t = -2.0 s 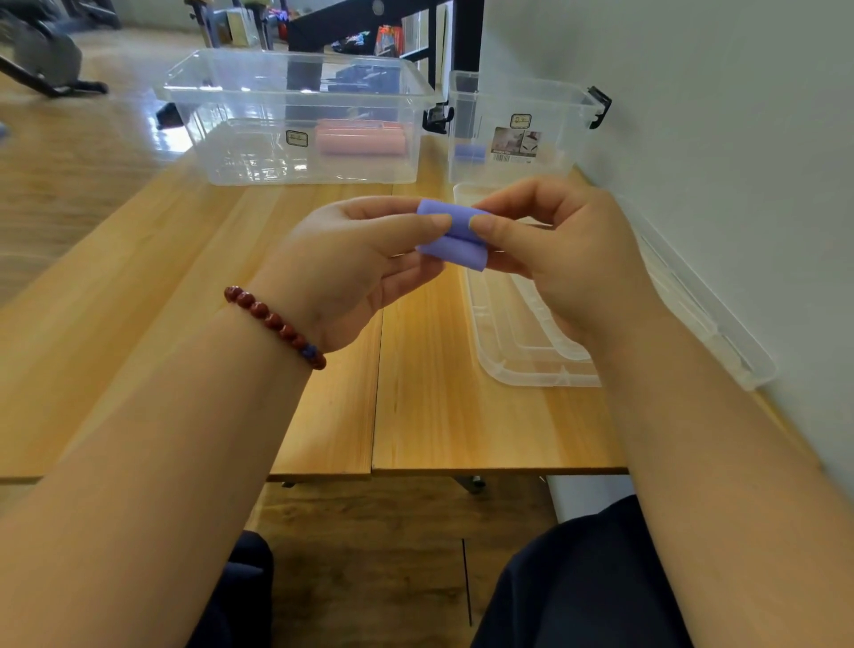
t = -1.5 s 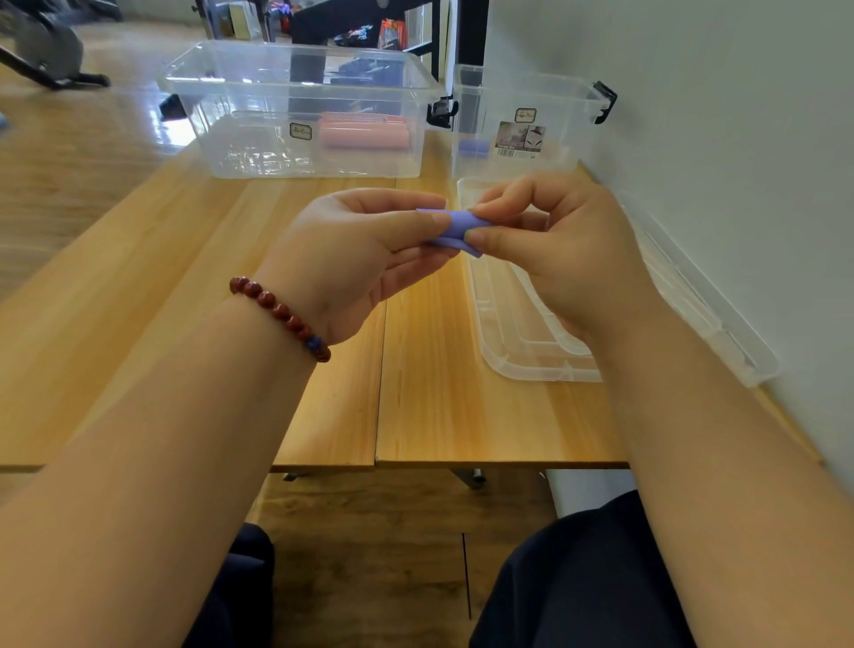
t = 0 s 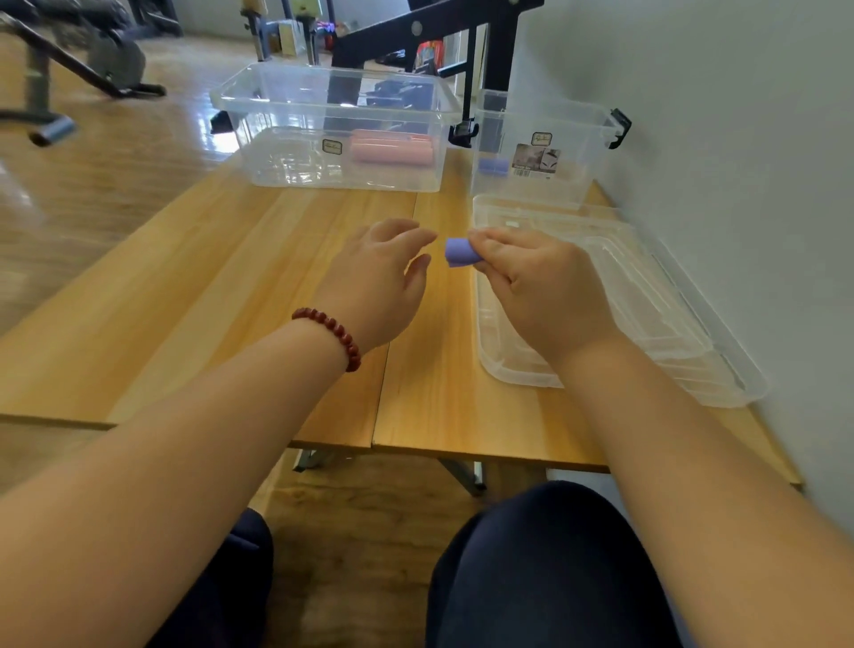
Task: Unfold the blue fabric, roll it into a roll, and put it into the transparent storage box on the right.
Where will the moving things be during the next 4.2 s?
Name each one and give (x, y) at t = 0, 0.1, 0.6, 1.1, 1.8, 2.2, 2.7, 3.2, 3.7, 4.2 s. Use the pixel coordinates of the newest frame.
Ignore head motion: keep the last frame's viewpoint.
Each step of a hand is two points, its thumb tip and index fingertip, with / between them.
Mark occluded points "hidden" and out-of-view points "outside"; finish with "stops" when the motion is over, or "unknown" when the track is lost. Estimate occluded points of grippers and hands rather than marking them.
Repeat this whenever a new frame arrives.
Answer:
blue fabric roll: (467, 251) (468, 242) (432, 192) (433, 198) (475, 162) (512, 104) (535, 106) (526, 154) (519, 169) (511, 169)
left hand: (422, 253)/(430, 225) (420, 245)/(424, 216) (423, 225)/(415, 211) (423, 223)/(414, 210) (428, 210)/(421, 192) (461, 110)/(467, 83) (495, 78)/(488, 67) (502, 92)/(497, 77) stops
right hand: (482, 257)/(476, 230) (483, 246)/(477, 222) (447, 190)/(438, 166) (447, 192)/(438, 170) (489, 143)/(482, 131) (526, 80)/(522, 73) (545, 81)/(539, 86) (542, 150)/(538, 138) (545, 158)/(532, 156) (531, 158)/(519, 156)

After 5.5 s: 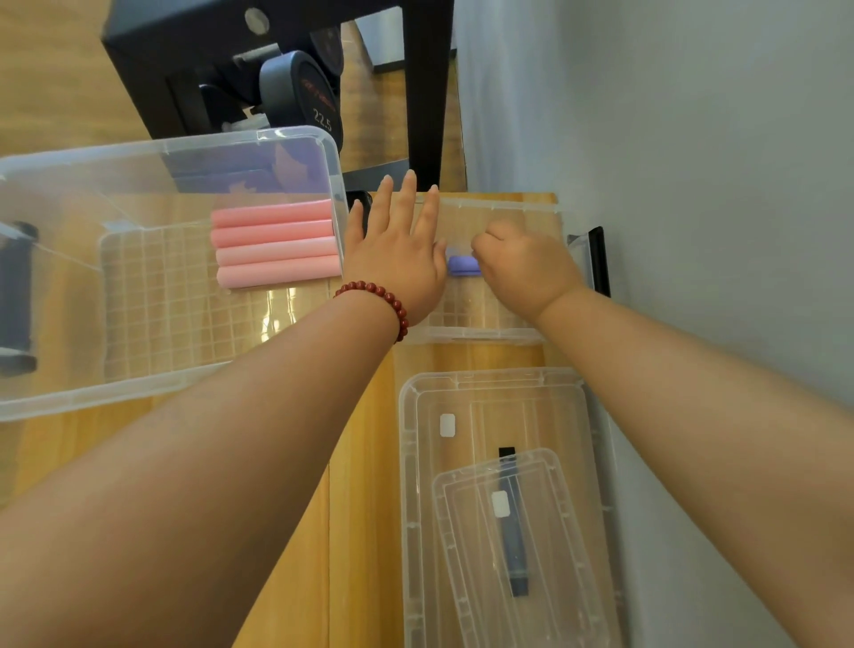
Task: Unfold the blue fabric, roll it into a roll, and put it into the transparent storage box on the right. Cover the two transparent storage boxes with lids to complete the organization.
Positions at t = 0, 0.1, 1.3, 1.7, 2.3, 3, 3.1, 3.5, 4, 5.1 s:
small transparent lid: (516, 554) (516, 554) (515, 544) (499, 537) (449, 478) (496, 425) (496, 415) (508, 346) (476, 268) (487, 268)
left hand: (437, 233)/(429, 178) (445, 234)/(437, 179) (491, 510)/(513, 466) (451, 479)/(470, 454) (358, 535)/(393, 490) (383, 442)/(344, 354) (399, 416)/(366, 339) (394, 338)/(391, 284) (387, 253)/(410, 211) (413, 268)/(394, 216)
right hand: (500, 281)/(493, 271) (495, 280)/(492, 278) outside/(540, 595) outside/(545, 590) (523, 562)/(530, 559) (543, 543)/(511, 513) (545, 510)/(514, 479) (527, 480)/(584, 380) (516, 301)/(549, 251) (464, 277)/(492, 222)

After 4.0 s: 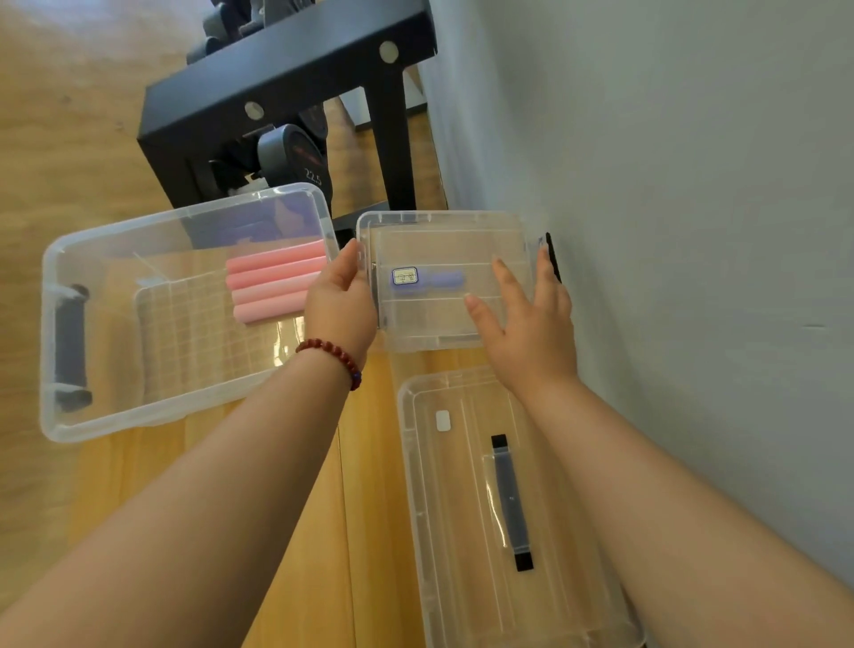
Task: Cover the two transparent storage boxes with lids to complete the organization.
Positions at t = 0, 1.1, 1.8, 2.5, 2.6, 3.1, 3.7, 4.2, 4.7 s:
small transparent lid: (447, 278) (455, 277) (457, 277) (467, 275) (467, 275) (469, 275) (435, 294) stops
small transparent storage box: (451, 287) (451, 287) (464, 286) (473, 284) (473, 284) (474, 284) (437, 303) stops
large transparent storage box: (191, 314) (191, 314) (156, 305) (175, 303) stops
left hand: (366, 269)/(380, 235) (392, 282)/(373, 243) (381, 293)/(360, 254) (393, 297)/(356, 289) (406, 295)/(356, 277) (402, 297)/(376, 259) (459, 274)/(448, 224) (477, 287)/(457, 240) (477, 287)/(457, 240)
right hand: (474, 296)/(498, 254) (435, 285)/(453, 239) (406, 290)/(426, 234) (404, 299)/(417, 241) (405, 297)/(416, 241) (422, 285)/(417, 242) (503, 290)/(525, 254) (506, 284)/(540, 250) (515, 287)/(528, 252)

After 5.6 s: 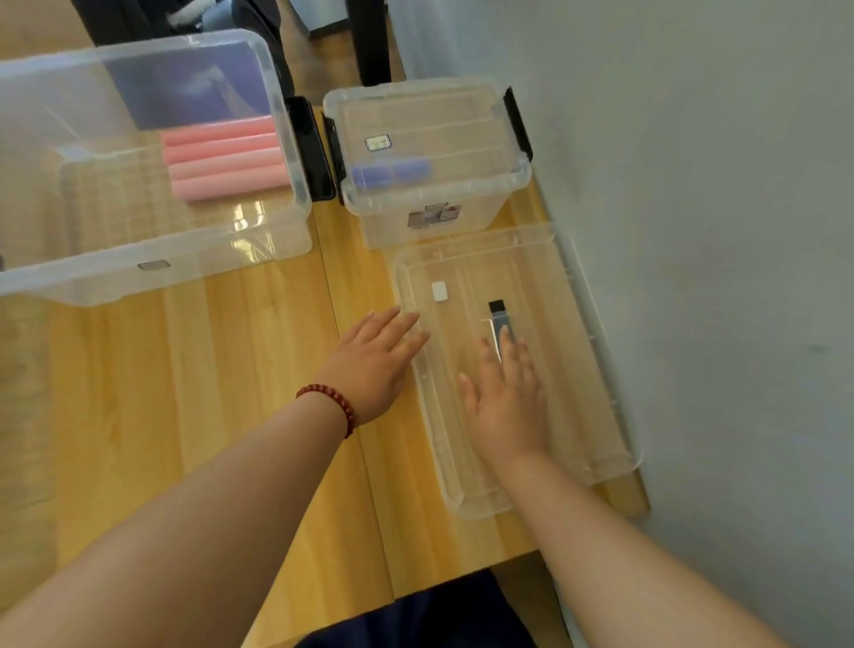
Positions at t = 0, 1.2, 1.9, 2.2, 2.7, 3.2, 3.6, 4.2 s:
large transparent lid with black handle: (511, 358) (386, 396) (130, 410) (194, 307) (210, 219) (130, 143) (117, 134) (126, 147)
left hand: (405, 360)/(427, 322) (304, 441)/(308, 395) outside (19, 180)/(21, 148) (3, 95)/outside outside outside outside
right hand: (463, 371)/(481, 330) (450, 552)/(415, 511) (122, 375)/(68, 249) (221, 364)/(191, 304) (243, 239)/(198, 206) (141, 159)/(117, 131) (65, 108)/(63, 93) (61, 146)/(76, 114)

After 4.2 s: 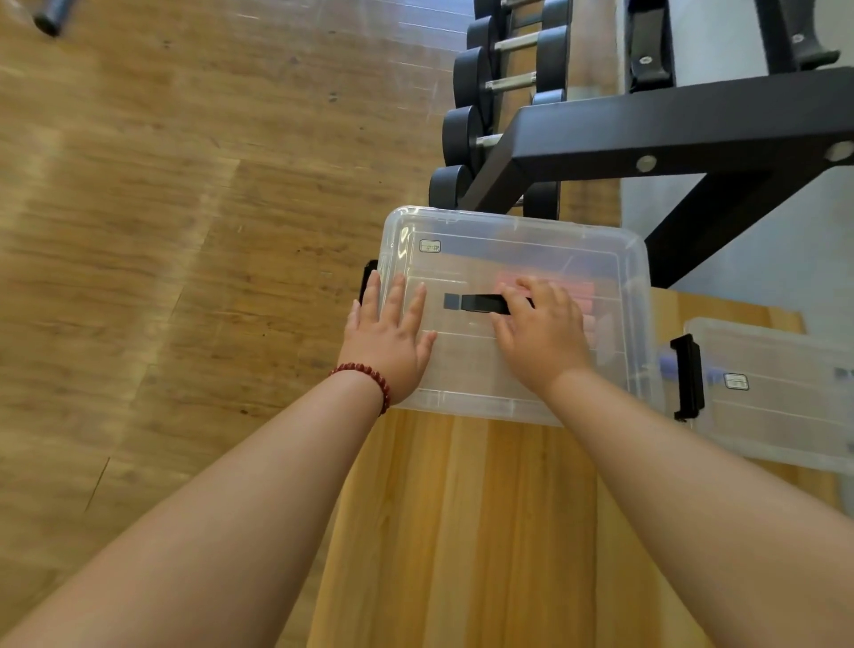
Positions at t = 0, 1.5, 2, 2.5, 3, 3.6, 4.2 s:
small transparent lid: (777, 393) (777, 393) (777, 393) (833, 401) (840, 404) stops
large transparent lid with black handle: (514, 310) (512, 312) (516, 319) (530, 324) (528, 324) (524, 324) (546, 338)
small transparent storage box: (770, 398) (770, 398) (770, 398) (824, 405) (834, 409) stops
large transparent storage box: (514, 318) (514, 318) (514, 318) (512, 328) (514, 329) (516, 332) (544, 347)
left hand: (430, 324)/(416, 278) (390, 324)/(378, 268) (586, 338)/(580, 291) (624, 357)/(604, 305) (617, 358)/(601, 307) (619, 357)/(602, 306) (644, 376)/(628, 323)
right hand: (494, 313)/(502, 283) (444, 320)/(456, 276) (636, 346)/(658, 312) (729, 380)/(748, 344) (643, 338)/(677, 330) (650, 338)/(668, 322) (729, 370)/(760, 349)

